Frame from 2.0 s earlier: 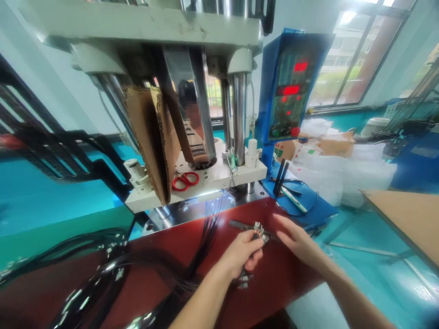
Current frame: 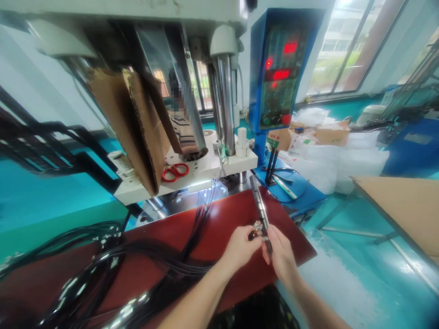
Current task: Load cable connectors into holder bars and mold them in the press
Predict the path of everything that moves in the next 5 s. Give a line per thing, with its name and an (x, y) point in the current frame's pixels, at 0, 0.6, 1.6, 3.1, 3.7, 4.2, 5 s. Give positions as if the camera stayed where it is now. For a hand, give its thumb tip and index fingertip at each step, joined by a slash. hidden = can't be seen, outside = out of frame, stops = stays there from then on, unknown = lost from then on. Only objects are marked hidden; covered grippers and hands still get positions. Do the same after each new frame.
metal connector holder bar: (262, 216) (259, 216) (258, 215) (259, 213) (256, 215) (252, 215) (248, 215)
bundle of black cables with connectors: (223, 264) (218, 261) (216, 260) (218, 254) (217, 255) (215, 255) (210, 259)
left hand: (259, 238)/(260, 244) (256, 229)/(252, 234) (251, 219)/(254, 226) (254, 219)/(249, 221) (252, 215)/(247, 223) (250, 214)/(246, 220) (234, 207)/(231, 213)
right hand: (269, 226)/(263, 237) (266, 228)/(259, 223) (266, 228)/(259, 221) (266, 229)/(261, 222) (264, 227)/(257, 222) (262, 230)/(256, 222) (259, 233)/(254, 224)

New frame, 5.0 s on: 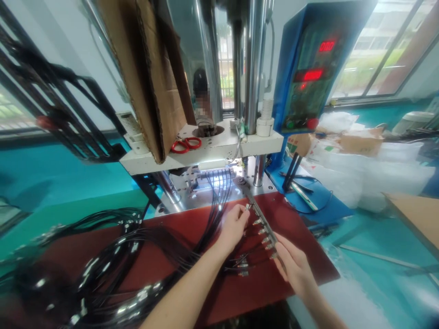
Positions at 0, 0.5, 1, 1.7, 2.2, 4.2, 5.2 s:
metal connector holder bar: (263, 222) (265, 220) (258, 217) (253, 218) (245, 235) hidden (312, 274)
metal connector holder bar: (215, 173) (215, 173) (215, 173) (215, 173) (215, 173) (225, 170) (288, 203)
bundle of black cables with connectors: (209, 231) (209, 231) (209, 231) (209, 231) (209, 231) (239, 207) (280, 271)
left hand: (250, 211)/(246, 217) (253, 215)/(249, 222) (248, 210)/(245, 215) (249, 211)/(245, 215) (225, 205)/(226, 204) (227, 194)/(247, 202) (283, 279)/(281, 290)
right hand: (275, 242)/(268, 232) (276, 243)/(269, 233) (274, 242)/(267, 232) (272, 241)/(267, 232) (273, 243)/(271, 242) (240, 159)/(239, 166) (315, 203)/(313, 206)

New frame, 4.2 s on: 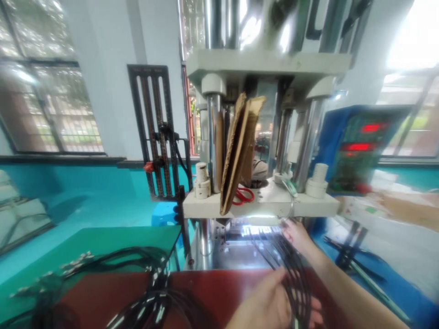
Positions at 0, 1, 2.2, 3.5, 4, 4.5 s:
metal connector holder bar: (266, 226) (363, 298) outside (342, 314) (338, 305) (335, 297)
bundle of black cables with connectors: (296, 288) outside (316, 326) (189, 313) (145, 268) (154, 278)
left hand: (282, 265)/(308, 284) outside (321, 275)/(319, 277) (148, 207)/(158, 218) (83, 218)/(88, 218) (182, 247)/(183, 247)
right hand: (282, 216)/(281, 223) (410, 311)/(405, 315) (414, 324)/(400, 320) outside unknown

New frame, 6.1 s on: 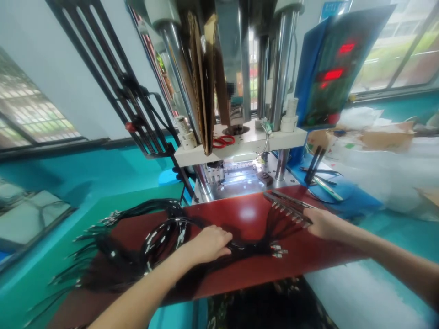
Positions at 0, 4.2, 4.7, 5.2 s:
bundle of black cables with connectors: (237, 245) (235, 195) stops
left hand: (231, 251)/(227, 245) (247, 174)/(245, 167) (230, 169)/(229, 172) (237, 168)/(238, 169)

